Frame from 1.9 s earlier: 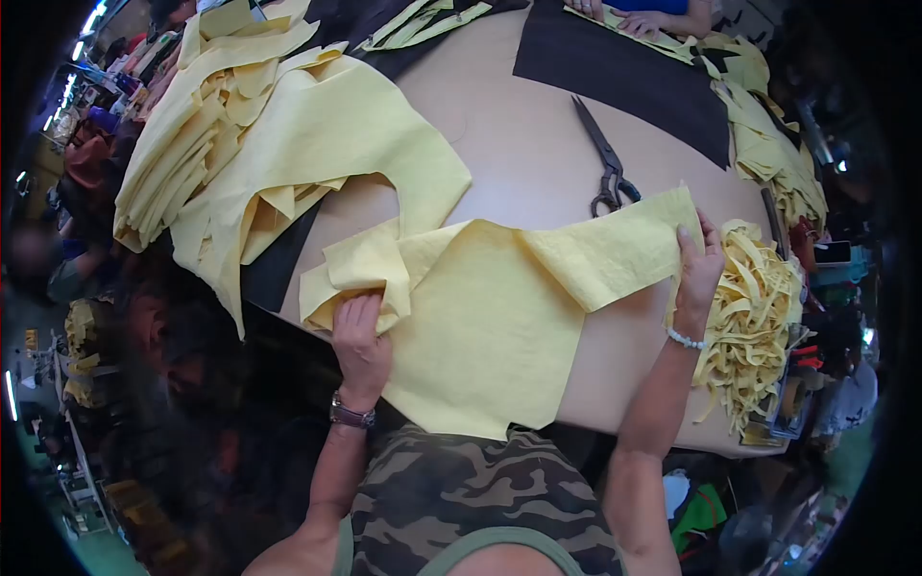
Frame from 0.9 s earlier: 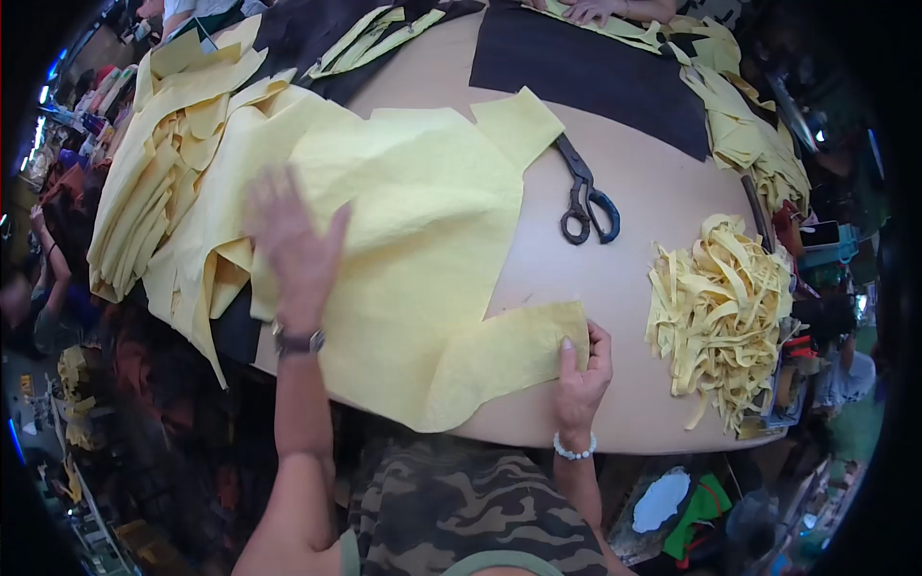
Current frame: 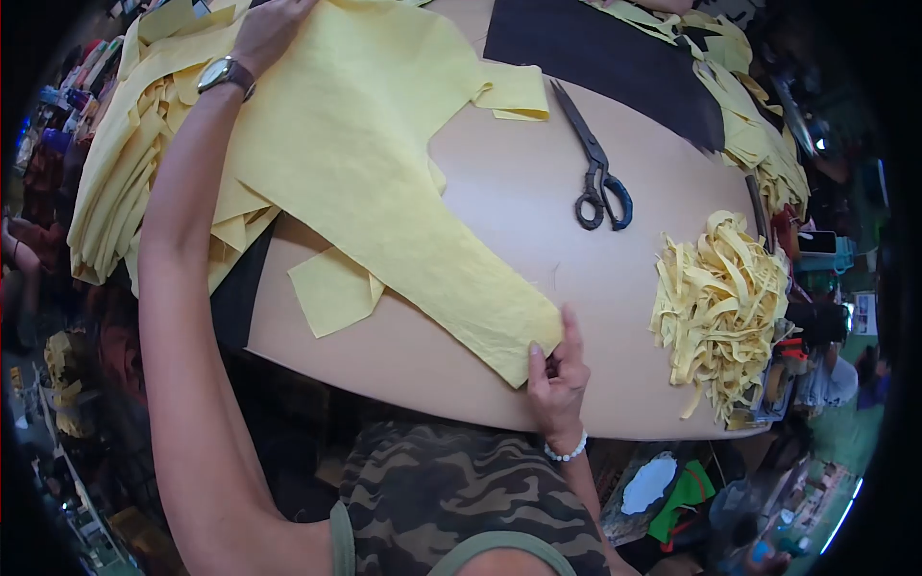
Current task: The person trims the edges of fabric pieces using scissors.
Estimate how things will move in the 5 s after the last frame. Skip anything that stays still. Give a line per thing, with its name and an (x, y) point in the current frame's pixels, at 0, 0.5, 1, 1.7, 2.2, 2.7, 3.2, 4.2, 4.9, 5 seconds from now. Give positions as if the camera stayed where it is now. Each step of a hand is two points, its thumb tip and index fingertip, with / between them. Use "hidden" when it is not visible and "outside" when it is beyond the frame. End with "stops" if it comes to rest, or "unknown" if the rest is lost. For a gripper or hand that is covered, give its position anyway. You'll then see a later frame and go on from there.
yellow fabric piece with two long straps: (372, 137) (386, 141) (365, 162) (364, 170) (366, 180) (363, 178) (363, 166) (367, 175) (375, 188) (375, 190)
large black tailor's scissors: (596, 158) (596, 158) (596, 158) (593, 158) (607, 311) (593, 371) (592, 368) (595, 380) (589, 389) (586, 386)
left hand: (300, 5)/outside (379, 113)/(375, 69) (429, 270)/(395, 205) (503, 363)/(476, 295) (514, 368)/(520, 337) (512, 363)/(522, 341) (498, 377)/(508, 330) (511, 368)/(527, 342) (512, 381)/(535, 358) (512, 383)/(536, 359)
right hand: (535, 350)/(556, 314) (520, 305)/(549, 253) (629, 289)/(640, 269) (590, 206)/(598, 187) (607, 365)/(613, 357) (595, 426)/(614, 426) (596, 424)/(613, 425) (597, 434)/(615, 435) (605, 457)/(618, 437) (603, 454)/(617, 433)

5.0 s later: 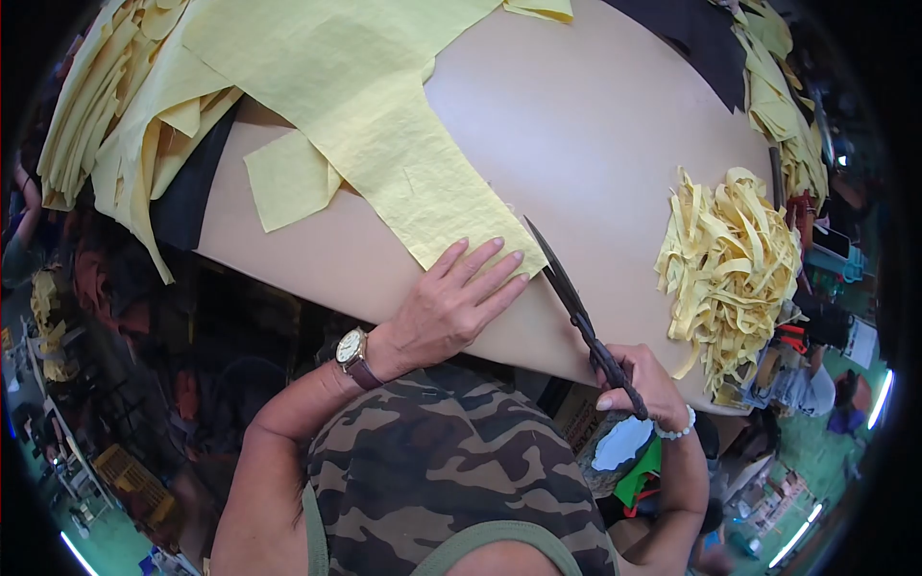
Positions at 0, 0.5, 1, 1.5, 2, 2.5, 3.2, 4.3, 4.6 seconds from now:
yellow fabric piece with two long straps: (349, 60) (349, 63) (353, 69) (352, 73) (354, 74) (354, 79) (356, 85) stops
large black tailor's scissors: (581, 320) (578, 313) (585, 329) (583, 322) (587, 330) (575, 310) (565, 304) (554, 300) (552, 300)
left hand: (493, 303)/(524, 276) (493, 303)/(521, 277) (503, 298)/(525, 270) (500, 298)/(523, 274) (498, 299)/(524, 274) (498, 304)/(527, 278) (497, 311)/(527, 286) (495, 321)/(527, 297) (496, 323)/(529, 303)
right hand: (591, 405)/(608, 383) (588, 398)/(611, 379) (595, 413)/(613, 393) (590, 405)/(613, 390) (588, 398)/(618, 394) (584, 388)/(612, 379) (572, 374)/(605, 378) (557, 360)/(571, 363) (555, 360)/(577, 366)

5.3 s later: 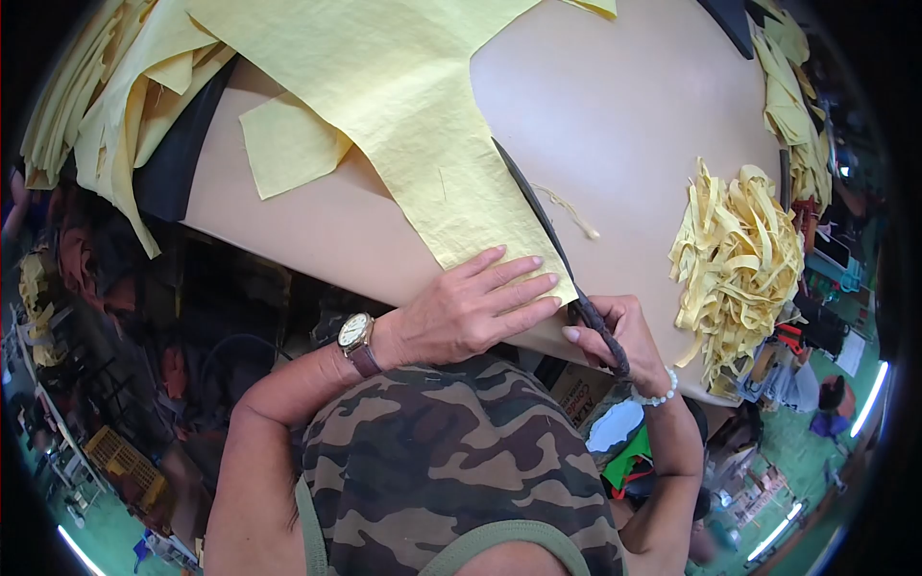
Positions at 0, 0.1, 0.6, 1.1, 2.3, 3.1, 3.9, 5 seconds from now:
yellow fabric piece with two long straps: (380, 52) (381, 53) (391, 45) (403, 41) (413, 67) (410, 78) (408, 79) (406, 90)
large black tailor's scissors: (566, 271) (566, 271) (560, 291) (567, 300) (563, 313) (544, 240) hidden (547, 257)
left hand: (517, 320)/(550, 300) (517, 319)/(555, 301) (491, 246)/(490, 183) (488, 253)/(518, 216) (494, 281)/(524, 229) (474, 291)/(525, 238) (416, 151)/(446, 103) (473, 251)/(485, 200)
right hand: (565, 331)/(584, 342) (564, 334)/(581, 343) (552, 346)/(575, 355) (575, 376)/(595, 379) (551, 360)/(566, 368) (549, 352)/(565, 363) unknown

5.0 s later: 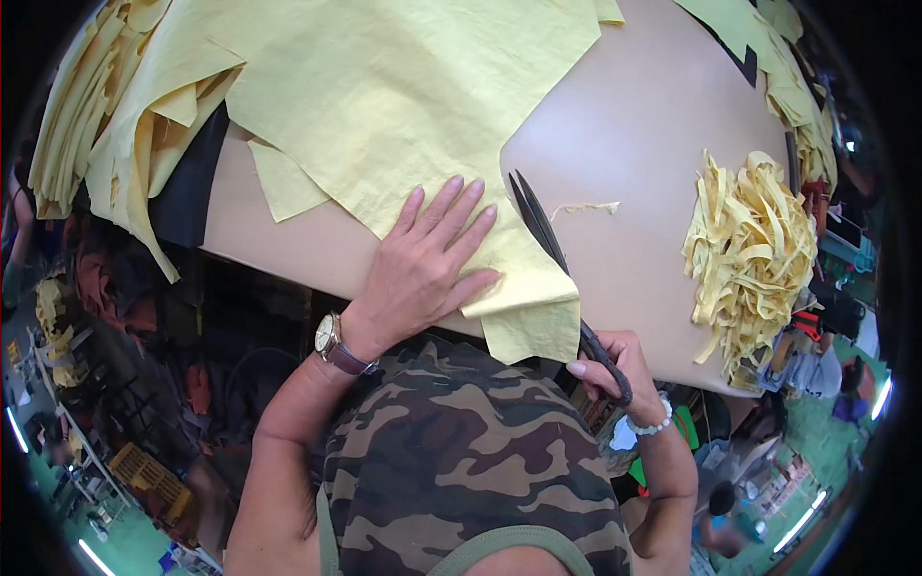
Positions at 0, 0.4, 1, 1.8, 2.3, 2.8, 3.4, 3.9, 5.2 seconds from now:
yellow fabric piece with two long straps: (408, 108) (409, 117) (408, 123) (415, 136) (418, 137) (419, 137) (446, 144) (479, 126) (416, 127)
large black tailor's scissors: (559, 262) (572, 307) (551, 276) (537, 262) (531, 254) (526, 222) (544, 217) (588, 412) (559, 241)
left hand: (486, 262)/(494, 211) (471, 253)/(499, 219) (473, 260)/(501, 229) (478, 274)/(507, 244) (487, 275)/(513, 245) (495, 282)/(517, 252) (502, 344)/(532, 250) (517, 306)/(575, 275) (423, 214)/(404, 151)
right hand: (569, 365)/(580, 374) (586, 398)/(597, 400) (567, 374)/(577, 385) (540, 378)/(550, 393) (531, 383)/(544, 395) (530, 380)/(534, 390) (534, 388)/(524, 382) (556, 391)/(550, 400) (555, 386)/(557, 403)

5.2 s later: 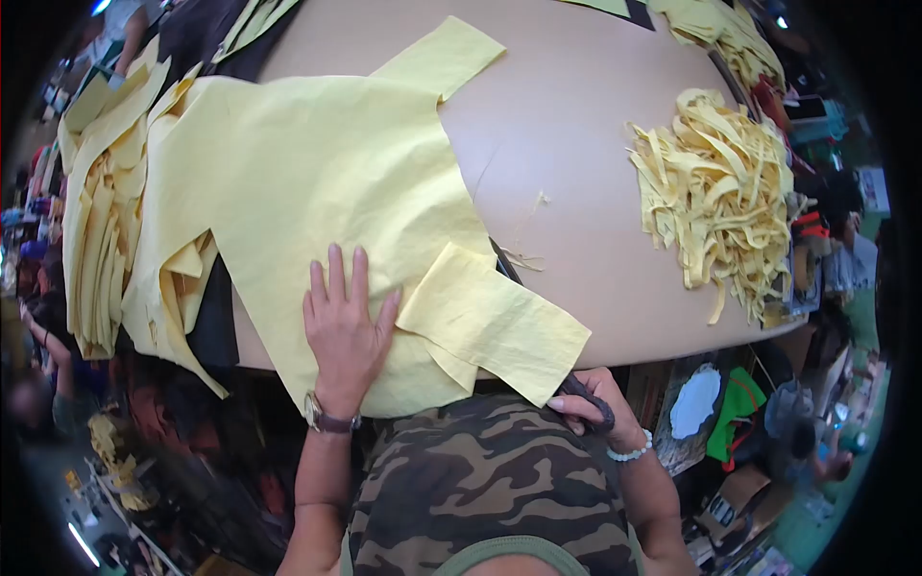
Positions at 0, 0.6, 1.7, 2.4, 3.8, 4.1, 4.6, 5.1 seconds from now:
yellow fabric piece with two long straps: (360, 230) (363, 243) (370, 261) (372, 266) (380, 245) (377, 225) (379, 170) (368, 170)
large black tailor's scissors: (511, 274) (581, 399) (525, 275) (555, 356) (624, 325) (643, 329) (570, 351) (585, 331)
left hand: (391, 295)/(358, 252) (436, 66)/(436, 46) (520, 352)/(516, 319) (508, 353)/(516, 327) (409, 241)/(383, 188) (395, 194)/(387, 141) (380, 135)/(387, 88) (480, 295)/(453, 228)
right hand: (551, 400)/(561, 415) (554, 407)/(568, 421) (558, 399)/(572, 416) (572, 397)/(574, 406) (678, 374)/(657, 384) (690, 378)/(666, 386) (615, 401)/(619, 404) (643, 388)/(631, 394)

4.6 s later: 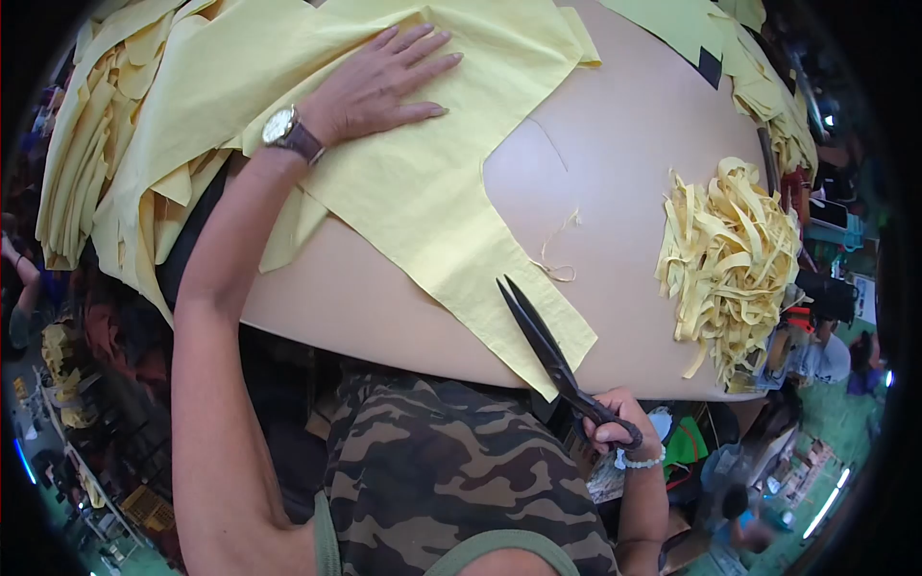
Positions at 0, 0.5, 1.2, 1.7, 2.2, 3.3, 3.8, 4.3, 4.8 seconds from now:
yellow fabric piece with two long straps: (418, 137) (411, 134) (407, 132) (406, 140) (404, 142) (415, 147) (422, 149) (424, 163) (414, 158)
large black tailor's scissors: (562, 374) (581, 359) (572, 328) (588, 323) (582, 321) (613, 319) (615, 330) (609, 327) (596, 326)
left hand: (431, 100)/(456, 53) (493, 300)/(487, 225) (485, 279)/(485, 241) (506, 310)/(515, 263) (475, 313)/(503, 267) (542, 282)/(575, 232) (513, 248)/(556, 242) (548, 357)/(549, 284) (517, 332)/(535, 289)
right hand: (595, 435)/(594, 435) (624, 428)/(608, 429) (609, 389)/(593, 400) (626, 390)/(610, 396) (625, 391)/(608, 396) (655, 390)/(624, 395) (654, 401)/(622, 402) (650, 395)/(624, 400) (630, 392)/(619, 392)

